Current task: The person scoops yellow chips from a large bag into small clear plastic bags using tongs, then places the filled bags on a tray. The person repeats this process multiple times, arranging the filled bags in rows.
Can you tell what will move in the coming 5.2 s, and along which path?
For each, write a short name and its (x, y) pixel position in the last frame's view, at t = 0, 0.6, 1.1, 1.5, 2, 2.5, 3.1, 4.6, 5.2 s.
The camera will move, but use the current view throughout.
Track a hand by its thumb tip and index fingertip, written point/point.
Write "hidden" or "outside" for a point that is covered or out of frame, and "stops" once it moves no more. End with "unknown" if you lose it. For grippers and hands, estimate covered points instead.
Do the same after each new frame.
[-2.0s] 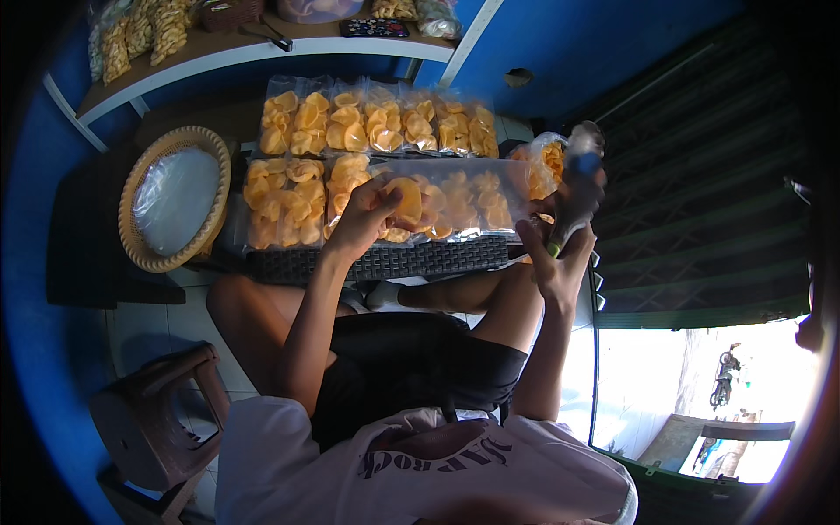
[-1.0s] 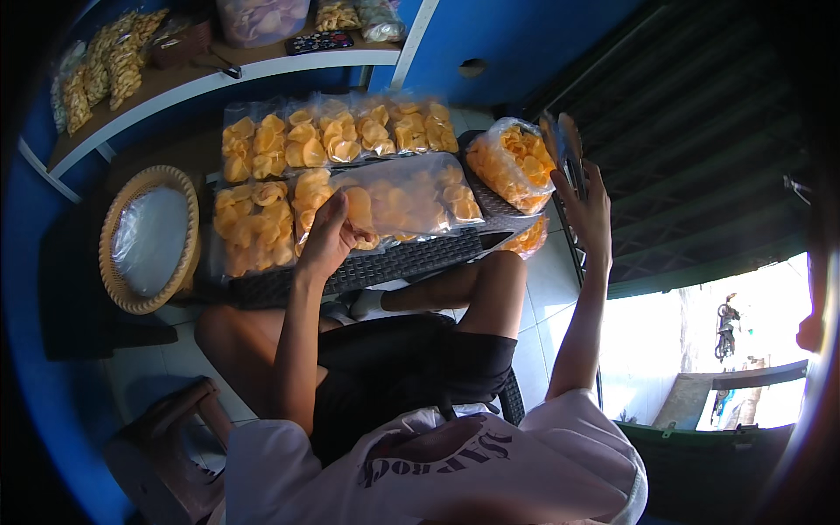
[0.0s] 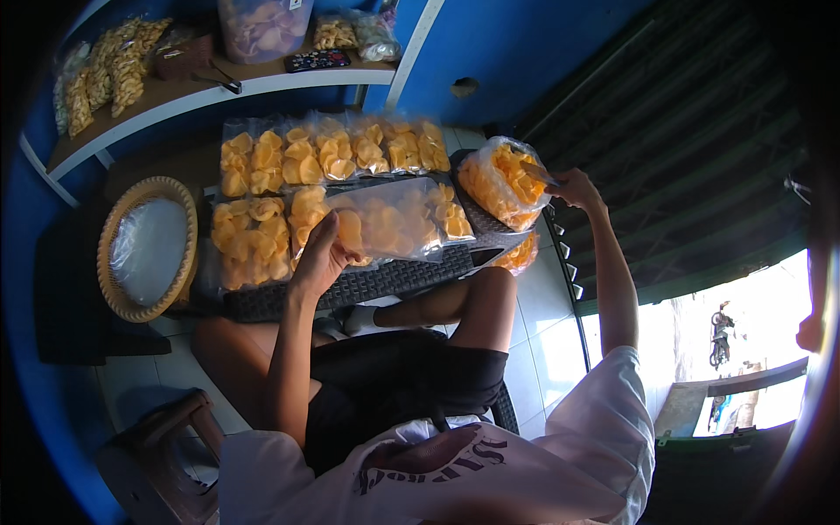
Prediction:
metal tongs with green handle tip: (542, 177) (534, 168) (547, 163) (534, 193) (502, 220) (501, 217) (479, 228) (445, 227) (436, 231)
small clear plastic bag with a few chips: (383, 222) (385, 223) (392, 217) (388, 217) (386, 231) (383, 227) (396, 237) (403, 228) (398, 233)
left hand: (329, 215)/(352, 214) (328, 216)/(352, 214) (338, 218)/(350, 209) (339, 222)/(351, 206) (344, 232)/(354, 218) (349, 225)/(352, 210) (373, 243)/(378, 224) (392, 245)/(386, 204) (375, 229)/(387, 223)
right hand: (546, 192)/(549, 178) (544, 187)/(548, 160) (553, 178)/(559, 158) (550, 213)/(543, 186) (515, 239)/(512, 208) (518, 238)/(516, 206) (494, 245)/(490, 213) (467, 251)/(470, 217) (458, 251)/(454, 221)

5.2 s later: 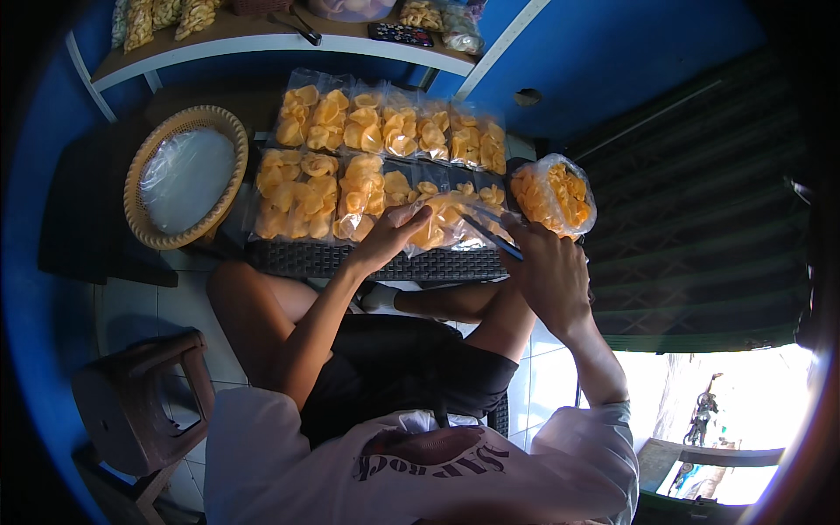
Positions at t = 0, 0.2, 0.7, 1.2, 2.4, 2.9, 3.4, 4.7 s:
metal tongs with green handle tip: (491, 230) (489, 228) (491, 221) (494, 226) (503, 226) (496, 222) (484, 233) (496, 246)
left hand: (429, 212)/(439, 210) (433, 213)/(442, 201) (435, 228)/(429, 173) (437, 224)/(429, 170) (434, 214)/(432, 195) (419, 197)/(433, 198) (410, 195)/(423, 190) (424, 204)/(436, 200)
right hand: (508, 254)/(510, 224) (507, 253)/(510, 221) (512, 249)/(516, 218) (514, 253)/(517, 221) (518, 250)/(523, 215) (510, 242)/(516, 208) (494, 265)/(504, 228) (501, 265)/(500, 249)

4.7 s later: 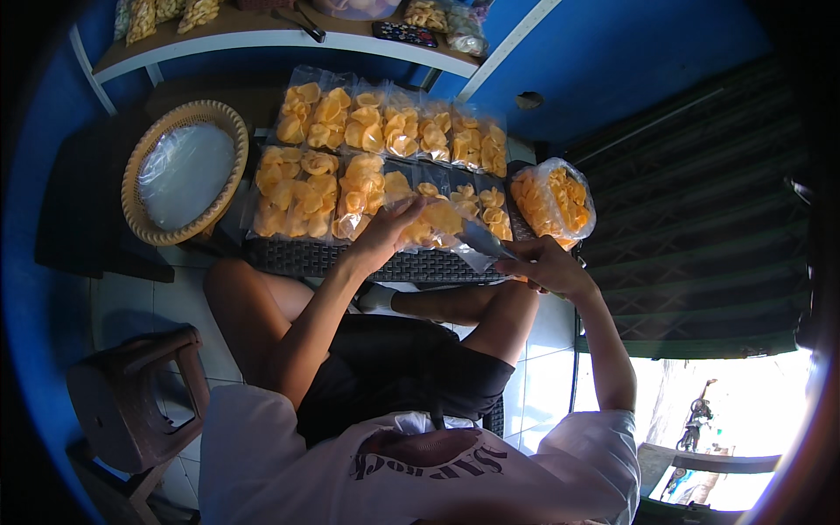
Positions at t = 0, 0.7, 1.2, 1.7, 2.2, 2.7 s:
left hand: (424, 205)/(437, 202) (443, 225)/(435, 201) (428, 219)/(440, 211) (436, 227)/(443, 215) (435, 224)/(440, 212) (432, 218)/(437, 212)
right hand: (500, 269)/(500, 252) (497, 264)/(498, 263) (507, 263)/(509, 269) (498, 266)/(496, 271) (493, 268)/(487, 256) (493, 270)/(499, 270)

